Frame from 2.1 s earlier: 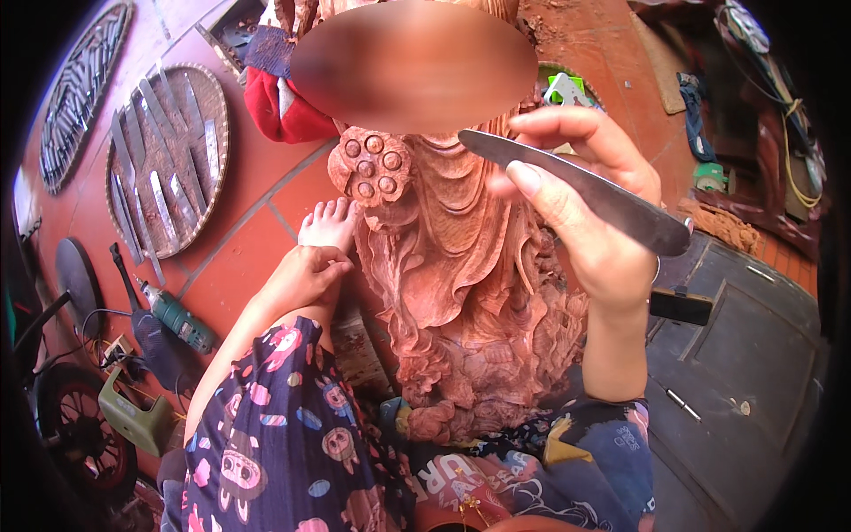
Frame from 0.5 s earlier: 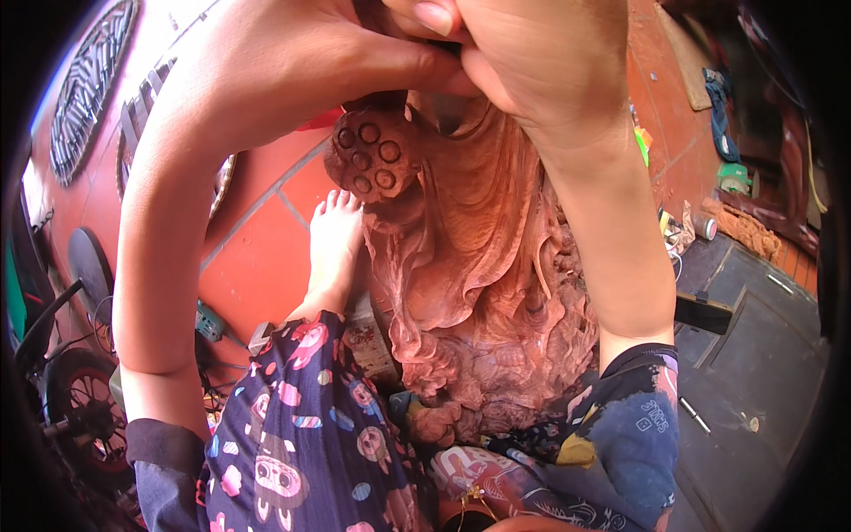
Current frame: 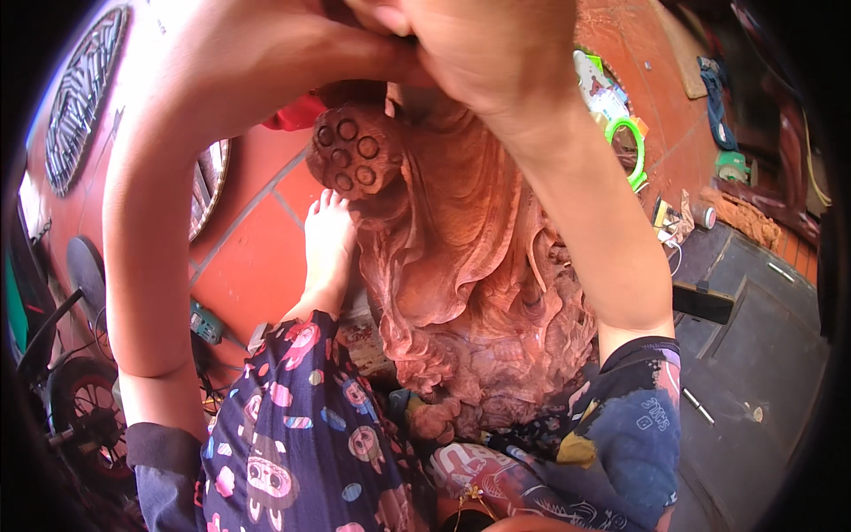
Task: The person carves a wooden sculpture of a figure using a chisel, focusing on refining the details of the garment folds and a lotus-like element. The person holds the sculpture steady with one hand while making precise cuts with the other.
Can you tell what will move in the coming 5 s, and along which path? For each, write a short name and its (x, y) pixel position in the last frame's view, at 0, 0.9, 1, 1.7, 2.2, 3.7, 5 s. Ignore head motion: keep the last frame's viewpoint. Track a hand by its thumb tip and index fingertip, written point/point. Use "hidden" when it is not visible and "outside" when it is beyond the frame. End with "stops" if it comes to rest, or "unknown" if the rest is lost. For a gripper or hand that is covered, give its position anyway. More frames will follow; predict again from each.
left hand: (450, 57)/outside (422, 67)/(398, 9) (425, 81)/(414, 23) (447, 50)/(452, 9) (422, 67)/(392, 12) (368, 61)/(353, 15) (446, 28)/outside

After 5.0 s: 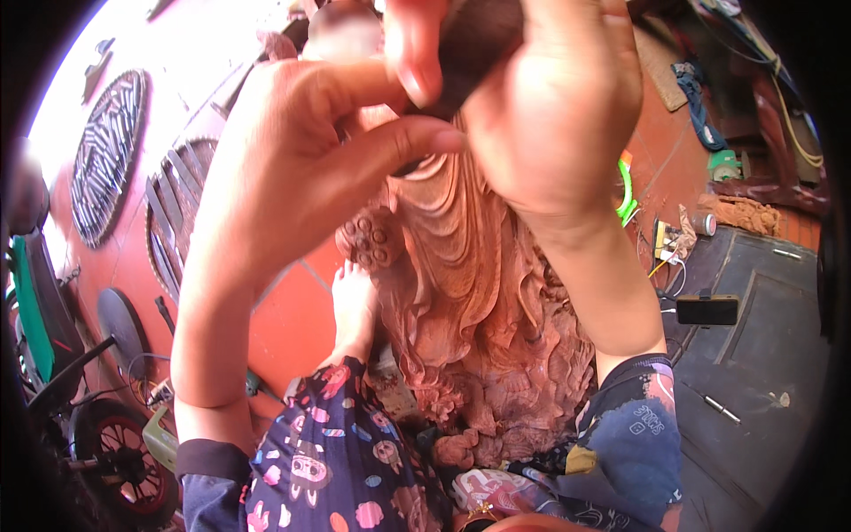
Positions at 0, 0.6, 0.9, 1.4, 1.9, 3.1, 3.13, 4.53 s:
flat steel carving chisel: (472, 53) (547, 240) (512, 273) (498, 259) (466, 270) (530, 333) (538, 337) (439, 286)
left hand: (419, 140)/(426, 114) (243, 207)/(264, 213) (371, 291)/(371, 291) (380, 302)/(378, 293) (382, 306)/(385, 286) (388, 311)/(392, 287) (388, 312)/(392, 287) (384, 306)/(392, 285)
right hand: outside (472, 230)/(470, 205) (460, 226)/(474, 231) (440, 215)/(444, 218) (419, 220)/(430, 226) (467, 325)/(489, 296) (473, 336)/(497, 298) (413, 257)/(431, 241)

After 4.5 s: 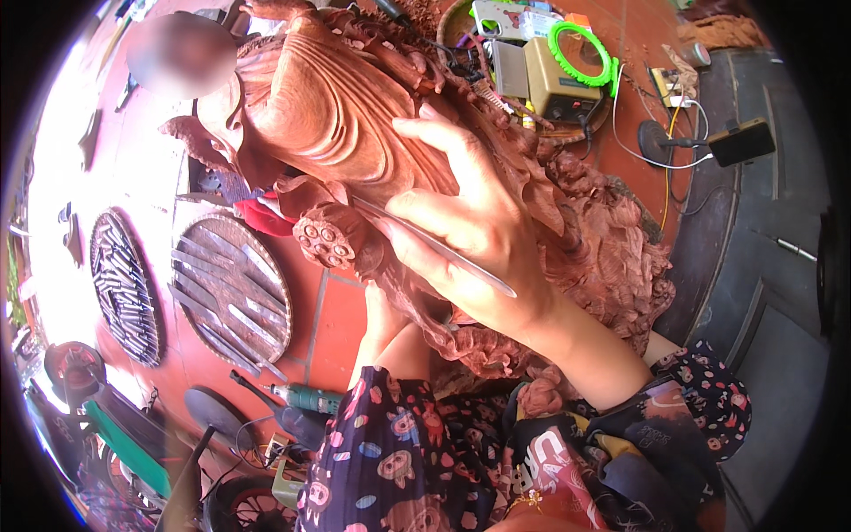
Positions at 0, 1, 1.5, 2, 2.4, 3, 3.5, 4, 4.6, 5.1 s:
flat steel carving chisel: (433, 245) (433, 231) (451, 223) (505, 202) (498, 195) (487, 185) (501, 179) (491, 179) (490, 194) (474, 200)
left hand: (426, 276)/(424, 254) (425, 278)/(422, 258) (418, 276)/(416, 258) (418, 278)/(411, 271) (420, 272)/(415, 260) (421, 273)/(412, 247) (423, 273)/(412, 241) (423, 273)/(411, 245) (419, 271)/(413, 263) (413, 277)/(402, 281)
right hand: (392, 229)/(401, 204) (402, 206)/(407, 194) (396, 192)/(400, 184) (413, 188)/(422, 185) (416, 180)/(420, 173) (399, 187)/(407, 180) (407, 182)/(414, 172) (410, 178)/(414, 165) (409, 187)/(412, 169) (398, 190)/(398, 174)

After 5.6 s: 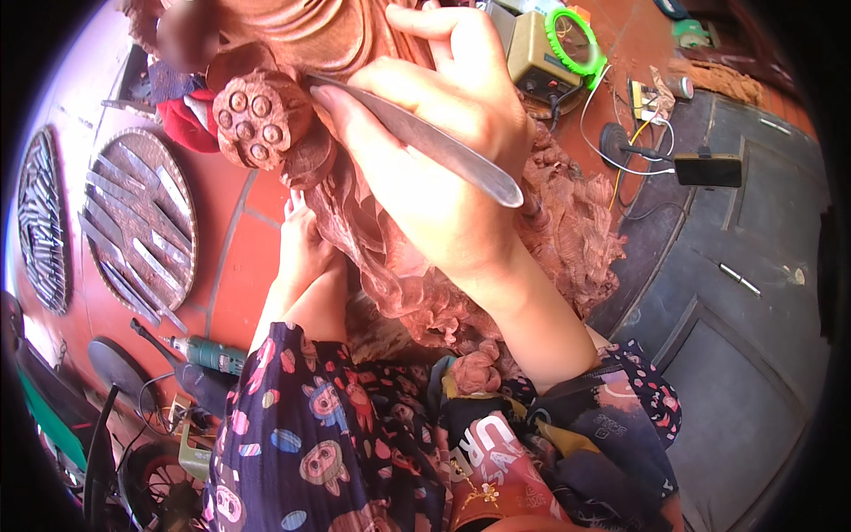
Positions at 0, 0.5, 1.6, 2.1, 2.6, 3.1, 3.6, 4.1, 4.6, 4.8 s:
flat steel carving chisel: (415, 133) (416, 141) (388, 167) (436, 138) (400, 145) (506, 102) (534, 80) (468, 87) (434, 104) (514, 85)
left hand: (344, 222)/(341, 213) (340, 221)/(340, 208) (339, 235)/(338, 215) (340, 231)/(339, 217) (336, 228)/(333, 219) (343, 223)/(337, 208) (345, 219)/(341, 206) (345, 217)/(339, 208) (353, 208)/(346, 199) (356, 207)/(342, 164)
right hand: (349, 91)/(363, 80) (339, 99)/(364, 91) (347, 131)/(360, 106) (355, 107)/(368, 101) (359, 99)/(370, 91) (401, 82)/(404, 76) (400, 75)/(410, 61) (385, 84)/(403, 81) (385, 80)/(401, 77) (421, 71)/(440, 81)

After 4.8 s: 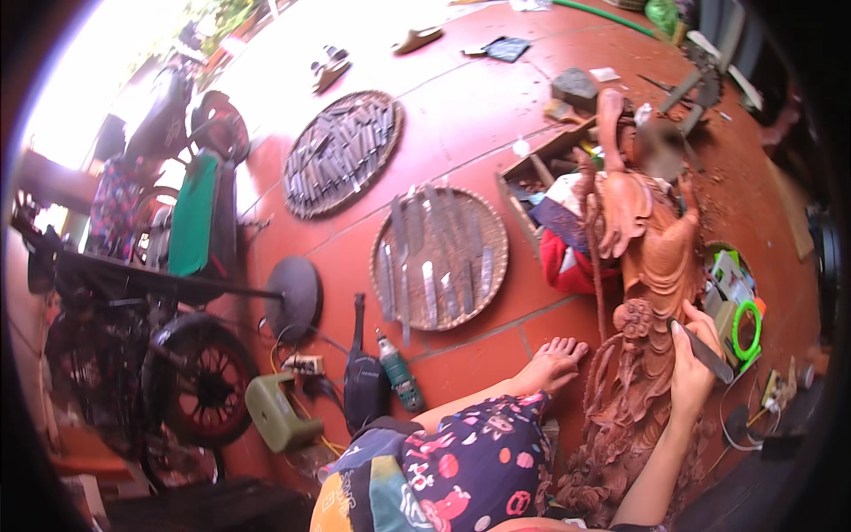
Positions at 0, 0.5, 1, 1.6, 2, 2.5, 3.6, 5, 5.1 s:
flat steel carving chisel: (703, 352) (700, 349) (680, 352) (719, 386) (701, 395) (662, 362) (670, 350) (690, 357) (678, 352)
left hand: (572, 377)/(584, 345) (573, 377)/(584, 347) (573, 378)/(585, 347) (567, 377)/(566, 373) (555, 376)/(551, 372) (552, 375)/(549, 373) (557, 375)/(555, 371) (559, 382)/(567, 364) (559, 382)/(565, 369)
right hand: (675, 327)/(678, 336) (677, 327)/(680, 334) (670, 325)/(674, 335) (693, 354)/(696, 354) (680, 358)/(681, 367) (650, 336)/(657, 333) (652, 326)/(660, 324) (659, 319)/(664, 320) (657, 318)/(661, 322)

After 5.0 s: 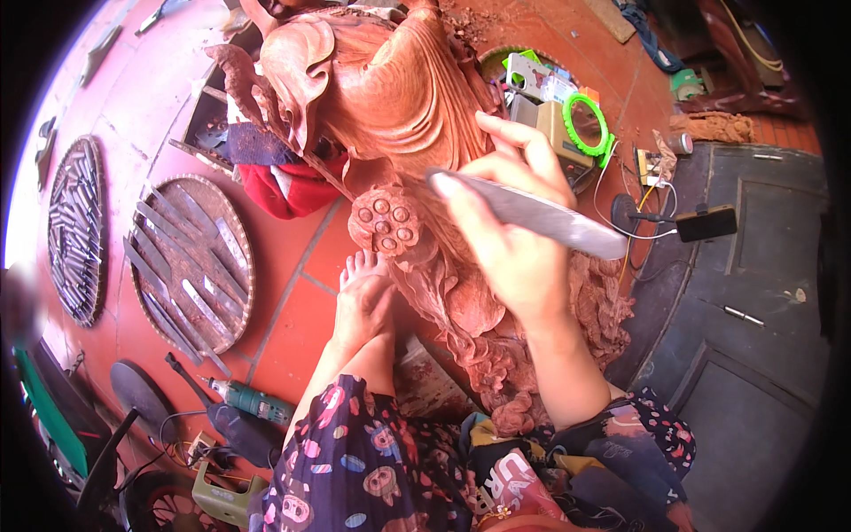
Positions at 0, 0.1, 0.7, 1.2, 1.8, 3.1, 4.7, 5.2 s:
flat steel carving chisel: (529, 213) (504, 214) (491, 216) (546, 192) (555, 178) (544, 156) (658, 128) (605, 181)
left hand: (392, 292)/(387, 269) (392, 293)/(389, 275) (383, 293)/(376, 292) (384, 294)/(380, 289) (392, 290)/(388, 283) (395, 290)/(390, 283) (384, 306)/(374, 305) (382, 299)/(376, 281)
right hand: (444, 186)/(455, 182) (439, 184)/(451, 186) (427, 185)/(441, 192) (448, 176)/(461, 184) (455, 168)/(467, 174) (451, 171)/(462, 166) (654, 165)/(587, 199) (584, 170)/(594, 181)

